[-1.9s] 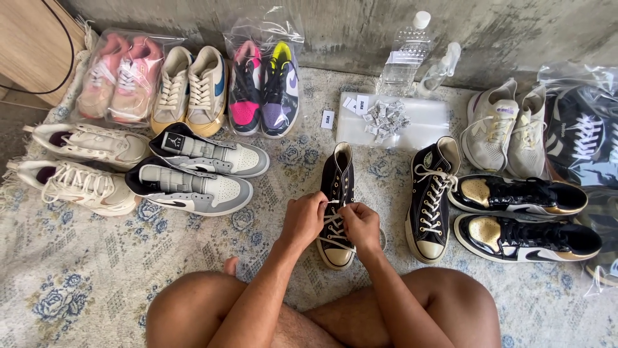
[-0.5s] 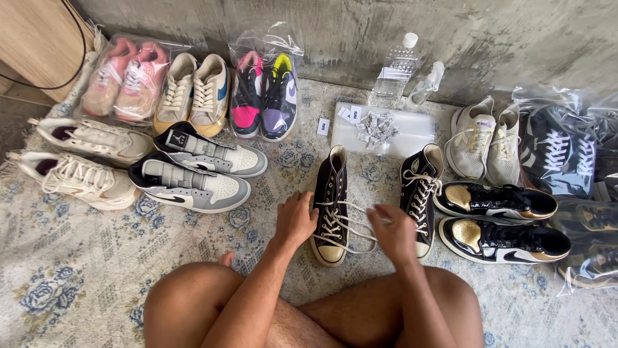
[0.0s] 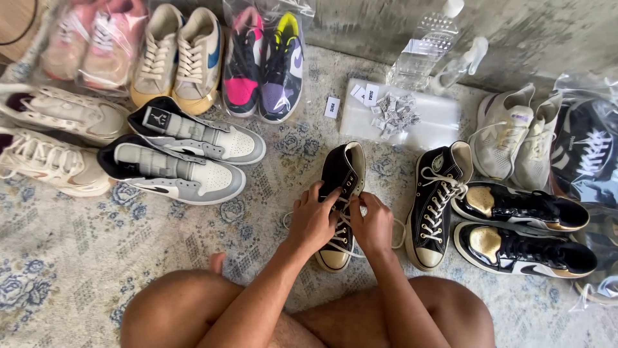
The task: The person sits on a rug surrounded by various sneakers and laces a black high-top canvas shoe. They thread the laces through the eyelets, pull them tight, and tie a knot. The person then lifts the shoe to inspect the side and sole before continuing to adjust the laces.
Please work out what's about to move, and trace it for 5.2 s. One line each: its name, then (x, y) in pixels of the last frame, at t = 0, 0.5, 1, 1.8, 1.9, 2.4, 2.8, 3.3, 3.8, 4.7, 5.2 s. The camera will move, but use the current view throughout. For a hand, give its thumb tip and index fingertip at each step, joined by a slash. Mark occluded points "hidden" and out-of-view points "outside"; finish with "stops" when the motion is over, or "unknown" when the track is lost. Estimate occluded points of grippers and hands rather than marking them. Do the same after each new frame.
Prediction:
left hand: (337, 210)/(338, 189) (341, 198)/(333, 182) (344, 205)/(345, 198) (336, 202)/(337, 197) (336, 203)/(337, 197) (313, 193)/(317, 191) (307, 196)/(307, 188) (308, 197)/(308, 187) (309, 198)/(308, 188) (322, 195)/(320, 186) (331, 210)/(335, 206)
right hand: (356, 196)/(357, 198) (368, 195)/(360, 207) (363, 197)/(359, 209) (359, 197)/(359, 201) (359, 198)/(358, 201) (360, 197)/(359, 202) (348, 217)/(361, 220) (348, 222)/(348, 224) (353, 219)/(349, 214) (354, 223)/(355, 210) (359, 243)/(361, 235)

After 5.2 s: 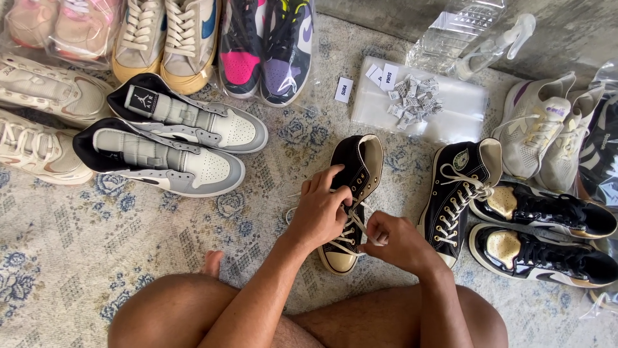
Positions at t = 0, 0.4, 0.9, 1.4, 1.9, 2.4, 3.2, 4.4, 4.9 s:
white shoelace: (350, 222) (355, 228) (361, 220) (364, 214) (362, 214) (357, 218) (352, 219) (362, 227) (362, 227)
left hand: (339, 209)/(344, 206) (351, 228)/(357, 217) (353, 227)/(354, 218) (374, 213)/(346, 208) (349, 231)/(343, 238) (332, 202)/(335, 187) (307, 186)/(302, 187) (359, 190)/(332, 186) (352, 186)/(317, 174)
right hand: (368, 248)/(371, 238) (365, 234)/(363, 232) (377, 222)/(380, 232) (388, 206)/(385, 218) (394, 197)/(387, 202) (397, 226)/(397, 234) (390, 202)/(407, 226) (389, 193)/(381, 190) (385, 187)/(373, 182)

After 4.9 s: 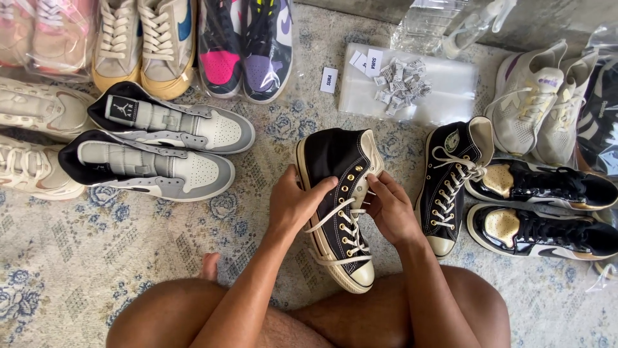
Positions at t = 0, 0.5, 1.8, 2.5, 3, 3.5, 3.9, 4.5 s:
black high-top canvas shoe: (338, 203) (327, 184) (337, 184) (325, 184) (323, 185) (350, 205) (347, 235) (342, 251)
white shoelace: (348, 229) (348, 229) (357, 205) (354, 203) (359, 202) (376, 250) stops
left hand: (338, 178)/(305, 169) (314, 175)/(294, 174) (324, 172)/(326, 135) (311, 169)/(307, 131) (309, 168)/(304, 129) (340, 175)/(328, 128) (344, 183)/(336, 141) (359, 197)/(368, 189)
right hand: (373, 177)/(361, 173) (358, 186)/(363, 175) (353, 188)/(352, 183) (371, 195)/(375, 192) (369, 203)/(374, 199) (385, 199)/(370, 163) (388, 197)/(396, 141) (383, 206)/(384, 199)

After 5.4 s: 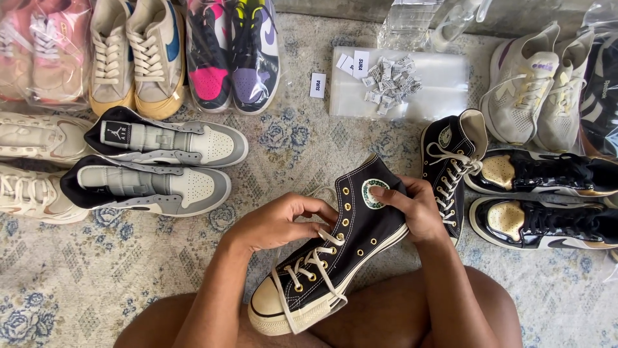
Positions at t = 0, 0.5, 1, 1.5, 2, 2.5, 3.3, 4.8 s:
black high-top canvas shoe: (336, 246) (335, 241) (329, 239) (332, 250) (335, 250) (340, 248) (338, 213) (340, 207)
white shoelace: (309, 264) (308, 252) (303, 242) (308, 254) (307, 258) (326, 266) (340, 232) (342, 229)
left hand: (332, 234)/(344, 226) (323, 223)/(334, 219) (324, 214)/(336, 211) (314, 186)/(324, 172) (311, 190)/(321, 187) (351, 214)/(342, 218) (342, 204)/(323, 191) (330, 200)/(324, 210)
right hand: (375, 192)/(378, 194) (378, 191)/(388, 149) (380, 190)/(372, 171) (387, 191)/(381, 176) (386, 192)/(382, 178) (379, 194)/(373, 166) (347, 185)/(354, 162) (354, 186)/(356, 211)

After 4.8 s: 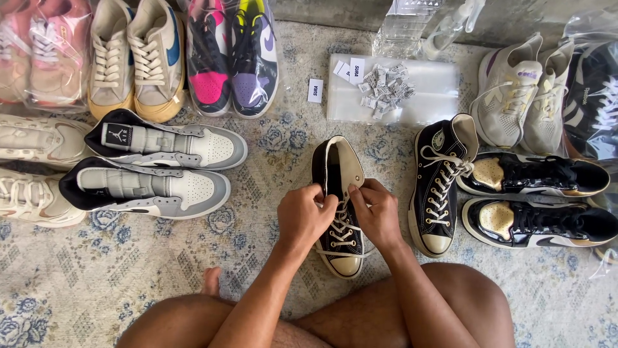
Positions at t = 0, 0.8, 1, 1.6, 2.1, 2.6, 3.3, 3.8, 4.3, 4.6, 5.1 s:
black high-top canvas shoe: (339, 207) (340, 206) (340, 205) (338, 206) (335, 206) (338, 196) (317, 216) (324, 214) (326, 203) (327, 212) (332, 205)
white shoelace: (341, 228) (341, 224) (342, 222) (341, 228) (340, 232) (344, 255) (323, 297) (352, 247) (335, 243) (347, 225) (347, 225)
left hand: (329, 200)/(322, 210) (330, 201)/(323, 208) (328, 210)/(324, 216) (335, 205)/(339, 214) (332, 205)/(333, 215) (337, 262)/(337, 276) (405, 344)/(402, 347) (344, 240)/(342, 234) (315, 206)/(307, 200) (312, 212)/(298, 176) (315, 190)/(312, 187)
right hand: (352, 186)/(354, 210) (350, 185)/(355, 199) (351, 185)/(356, 197) (350, 216)/(351, 235) (321, 263)/(354, 193) (319, 260)/(365, 194) (320, 235)/(353, 195) (433, 201)/(412, 184) (392, 200)/(388, 184) (330, 213)/(352, 173) (352, 185)/(348, 198)

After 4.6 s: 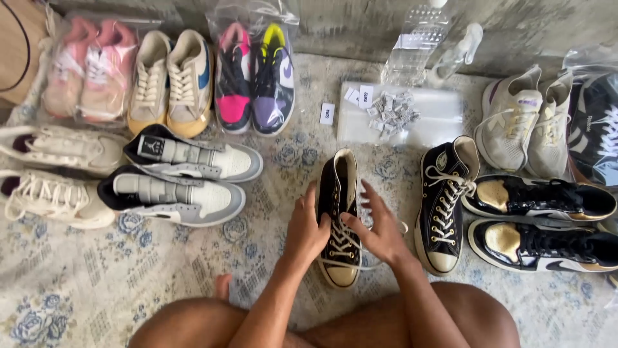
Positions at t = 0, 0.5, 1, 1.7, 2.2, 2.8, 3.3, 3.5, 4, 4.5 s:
black high-top canvas shoe: (339, 217) (344, 213) (343, 212) (345, 211) (342, 211) (345, 212) (354, 204) (345, 202) (345, 203) (350, 202)
left hand: (325, 216)/(313, 184) (329, 197)/(326, 196) (329, 197)/(326, 198) (344, 205)/(333, 190) (344, 213)/(334, 209) (330, 201)/(328, 198) (339, 188)/(325, 168) (349, 187)/(328, 160) (326, 175)/(312, 153) (360, 207)/(331, 156)
right hand: (341, 215)/(363, 182) (363, 195)/(359, 207) (355, 195)/(358, 206) (357, 193)/(358, 208) (354, 194)/(372, 170) (349, 191)/(345, 210) (362, 185)/(353, 189) (360, 188)/(350, 183) (364, 189)/(355, 190) (371, 183)/(360, 188)

